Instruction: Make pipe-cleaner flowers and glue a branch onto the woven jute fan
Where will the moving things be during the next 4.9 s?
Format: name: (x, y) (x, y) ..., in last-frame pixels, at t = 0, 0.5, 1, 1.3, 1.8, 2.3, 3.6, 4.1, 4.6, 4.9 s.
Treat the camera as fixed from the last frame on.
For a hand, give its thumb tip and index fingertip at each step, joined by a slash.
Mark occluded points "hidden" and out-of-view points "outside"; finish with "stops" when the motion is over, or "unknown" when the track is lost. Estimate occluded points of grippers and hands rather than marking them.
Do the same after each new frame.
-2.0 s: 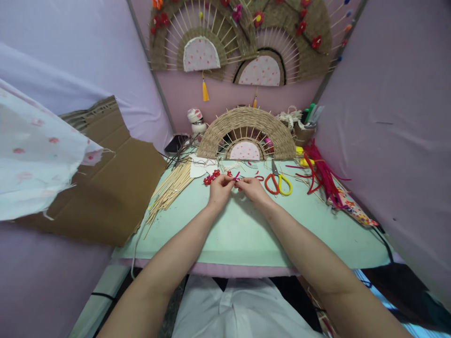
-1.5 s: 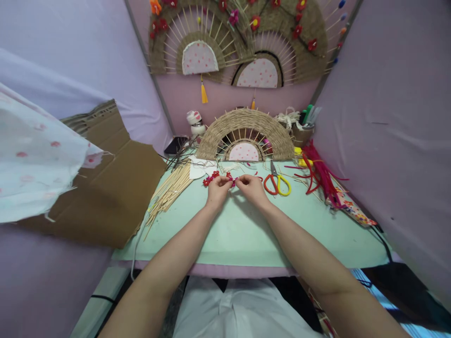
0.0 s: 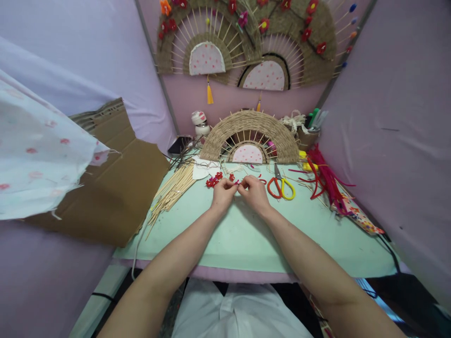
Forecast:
right hand: (241, 185)/(242, 189) (241, 186)/(243, 190) (243, 183)/(245, 188) (245, 179)/(243, 182) (242, 179)/(241, 181) (240, 182)/(242, 182) (244, 176)/(244, 178) (243, 186)/(241, 185) (242, 191)/(240, 193) (240, 187)/(240, 190)

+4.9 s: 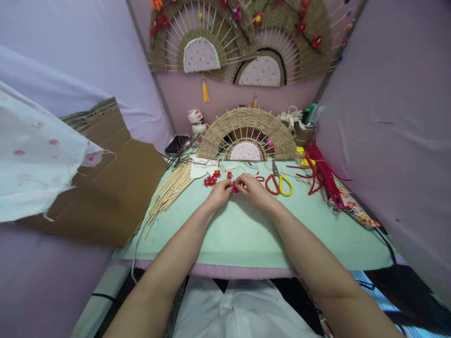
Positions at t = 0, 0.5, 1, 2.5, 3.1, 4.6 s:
left hand: (234, 189)/(234, 191) (237, 183)/(233, 186) (236, 181)/(233, 183) (234, 179)/(234, 178) (235, 179)/(234, 182) (232, 179)/(233, 178)
right hand: (237, 185)/(237, 187) (241, 176)/(240, 180) (240, 178)/(237, 177) (237, 178)/(234, 179) (236, 180)/(235, 181) (238, 178)/(237, 177)

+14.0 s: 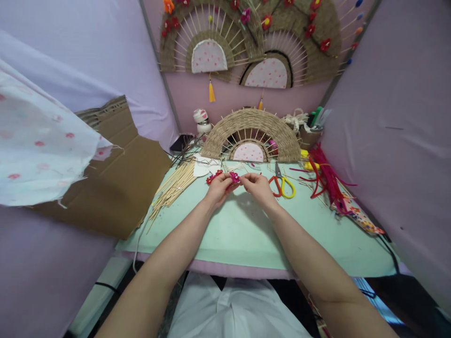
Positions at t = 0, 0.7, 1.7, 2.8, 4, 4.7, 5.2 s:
left hand: (236, 179)/(233, 179) (237, 181)/(236, 180) (238, 184)/(236, 182) (237, 176)/(237, 178) (237, 188)/(237, 184) (235, 184)/(235, 182) (237, 181)/(235, 179)

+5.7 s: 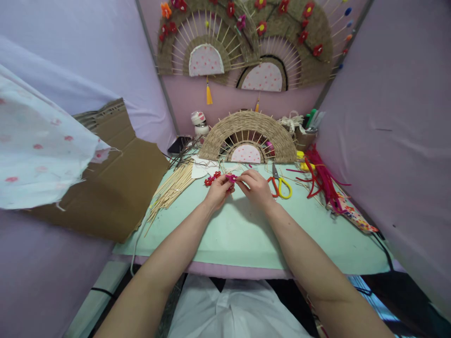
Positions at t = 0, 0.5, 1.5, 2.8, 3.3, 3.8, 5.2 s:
magenta pipe-cleaner flower: (232, 178) (231, 178) (229, 178) (232, 178) (228, 177) (240, 191) (239, 178)
left hand: (236, 179)/(233, 180) (235, 178)/(233, 179) (231, 179)/(231, 177) (231, 184)/(233, 184) (231, 179)/(229, 178) (242, 191)/(241, 191) (234, 179)/(232, 176)
right hand: (238, 181)/(234, 182) (238, 180)/(236, 181) (236, 179)/(237, 183) (232, 182)/(234, 186) (237, 182)/(236, 183) (239, 182)/(236, 181) (245, 173)/(244, 175)

